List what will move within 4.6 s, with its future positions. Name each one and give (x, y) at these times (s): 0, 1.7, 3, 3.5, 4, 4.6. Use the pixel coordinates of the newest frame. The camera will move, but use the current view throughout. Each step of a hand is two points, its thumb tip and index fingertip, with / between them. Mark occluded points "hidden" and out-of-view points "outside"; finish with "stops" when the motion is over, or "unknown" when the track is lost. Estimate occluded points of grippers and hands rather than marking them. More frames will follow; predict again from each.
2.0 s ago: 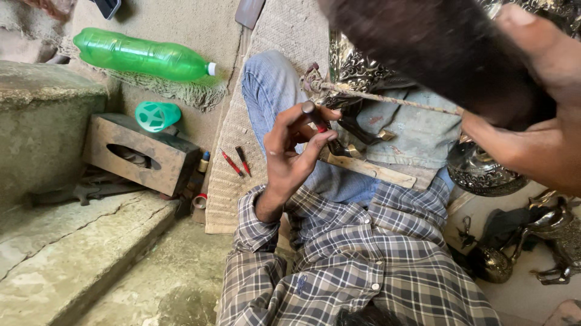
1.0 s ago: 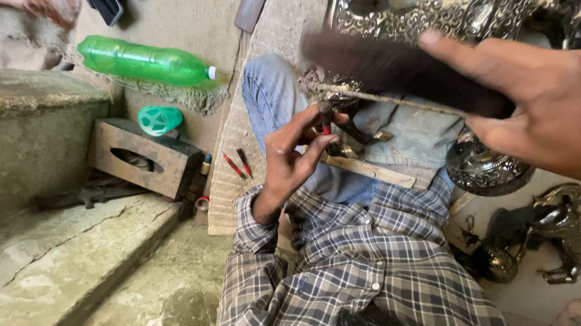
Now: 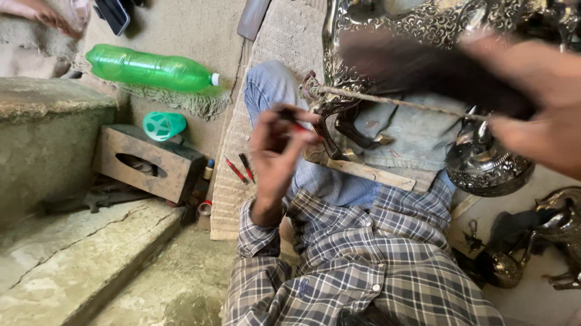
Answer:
metal chisel with red band: (298, 125) (276, 133) (230, 92) (334, 175) (373, 167) hidden
engraved metal horse statue: (431, 23) (431, 23) (405, 58) (397, 58) (395, 42) (369, 48)
thin rope loop: (399, 102) (384, 172) (333, 183) stops
left hand: (310, 131)/(296, 106) (288, 162)/(277, 154) (257, 94)/(262, 82) (360, 172)/(347, 183) (391, 163)/(402, 171) (349, 157)/(347, 169)
right hand: (478, 106)/(450, 49) (547, 138)/(528, 129) outside unknown

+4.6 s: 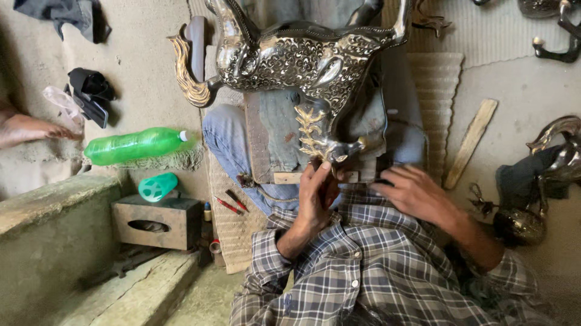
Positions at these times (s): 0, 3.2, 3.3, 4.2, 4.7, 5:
engraved metal horse statue: (300, 65) (294, 76) stops
thin rope loop: (281, 198) (281, 198) (281, 198) (287, 197) (301, 196) (345, 139)
left hand: (326, 163)/(329, 174) (324, 214)/(318, 207) (315, 227)/(316, 205) (226, 166)/(234, 160) (234, 184)/(241, 191) (225, 130)/(218, 128)

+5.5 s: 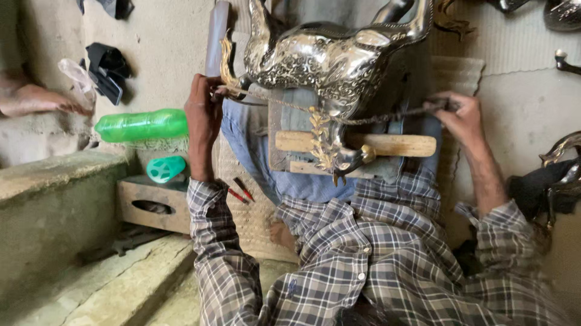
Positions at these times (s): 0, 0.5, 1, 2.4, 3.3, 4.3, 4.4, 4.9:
dark wooden mallet: hidden hidden hidden (483, 121) (503, 135) (439, 88) (437, 86) (421, 93)
metal chisel with red band: hidden hidden hidden (349, 86) (353, 90) (348, 92) (347, 94) (348, 102)
thin rope loop: (340, 120) (358, 106) (371, 123) stops
left hand: (227, 74)/(222, 69) (275, 119)/(281, 103) (322, 141)/(320, 120) (355, 95)/(358, 58) (348, 98)/(363, 66) (346, 102)/(355, 64) (346, 103)/(354, 67) (347, 108)/(356, 77)
right hand: (416, 95)/(418, 85) outside (435, 137)/(457, 113) (431, 157)/(449, 145) (454, 154)/(468, 151) (472, 127)/(468, 71) (472, 124)/(474, 68) (477, 131)/(465, 89)

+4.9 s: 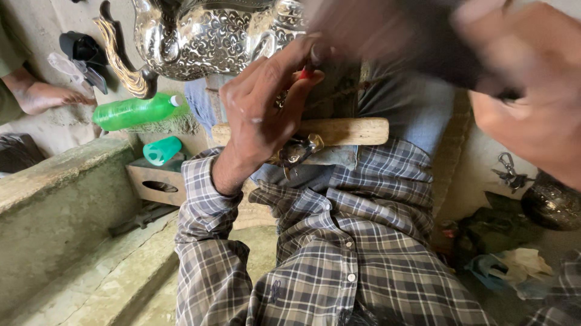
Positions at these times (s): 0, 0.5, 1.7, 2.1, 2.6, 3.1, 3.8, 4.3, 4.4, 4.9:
dark wooden mallet: (413, 38) (409, 46) (421, 54) (435, 45) (402, 69) (426, 49) (405, 60) (429, 52) (405, 65) (459, 52)
metal chisel with red band: (307, 71) (306, 75) (307, 84) (311, 80) (312, 79) (313, 79) (316, 81) (317, 83) (318, 84) (320, 88)
left hand: (313, 75)/(305, 41) (311, 77)/(303, 47) (313, 84)/(309, 62) (313, 84)/(310, 62) (303, 84)/(313, 67) (311, 83)/(312, 62) (304, 86)/(314, 70) (310, 85)/(318, 66) (305, 86)/(317, 67) (308, 92)/(316, 75)
right hand: (493, 80)/(465, 29) (486, 83)/(462, 18) (492, 96)/(474, 35) (500, 85)/(483, 32) (490, 86)/(471, 50) (496, 90)/(479, 36) (502, 88)/(485, 29) (494, 90)/(477, 29) (495, 88)/(480, 28) (494, 86)/(476, 31)

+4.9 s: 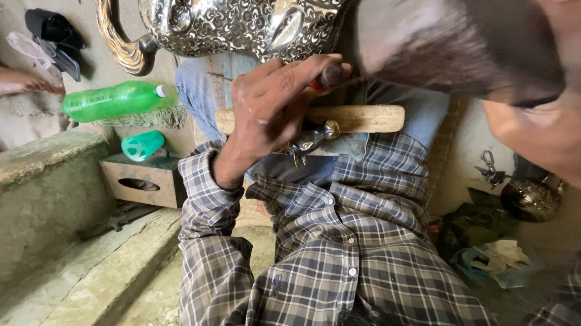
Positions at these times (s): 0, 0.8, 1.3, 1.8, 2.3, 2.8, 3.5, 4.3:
dark wooden mallet: (458, 50) (422, 45) (389, 58) (380, 54) (442, 56) (495, 51) (448, 48) (430, 36)
metal chisel with red band: (320, 81) (315, 84) (308, 89) (300, 95) (291, 101) (318, 91) (309, 88) (308, 88)
left hand: (306, 86)/(319, 66) (302, 87)/(317, 67) (295, 88)/(306, 84) (317, 149)/(333, 118) (304, 106)/(295, 79) (317, 96)/(320, 72) (306, 96)/(310, 64) (310, 95)/(303, 65)
right hand: (487, 84)/(479, 28) (480, 87)/(454, 37) (444, 95)/(430, 32) (378, 129)/(369, 58) (396, 133)/(405, 73) (442, 125)/(487, 55) (474, 112)/(453, 62) (485, 92)/(433, 37)

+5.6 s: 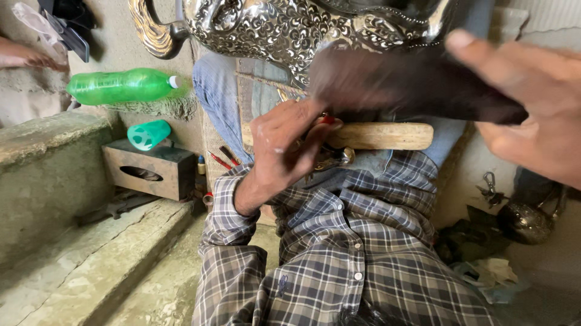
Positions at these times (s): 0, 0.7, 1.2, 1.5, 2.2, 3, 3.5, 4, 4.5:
dark wooden mallet: (418, 86) (431, 57) (458, 59) (442, 76) (466, 63) (523, 35) (484, 89) (546, 40) (493, 72)
metal chisel with red band: (327, 119) (334, 114) (340, 119) (345, 119) (351, 117) (358, 122) (362, 123) (366, 123) (269, 85)
left hand: (326, 123)/(333, 106) (335, 122)/(336, 91) (338, 127)/(342, 88) (337, 130)/(346, 95) (344, 132)/(351, 91) (353, 138)/(361, 100) (351, 138)/(370, 98) (353, 131)/(374, 102) (284, 89)/(271, 58)
right hand: (479, 112)/(451, 45) (482, 106)/(473, 19) (498, 104)/(495, 62) (493, 116)/(482, 51) (503, 114)/(506, 20) (527, 121)/(515, 62) (554, 128)/(531, 69) (559, 124)/(558, 48) (458, 158)/(472, 113)

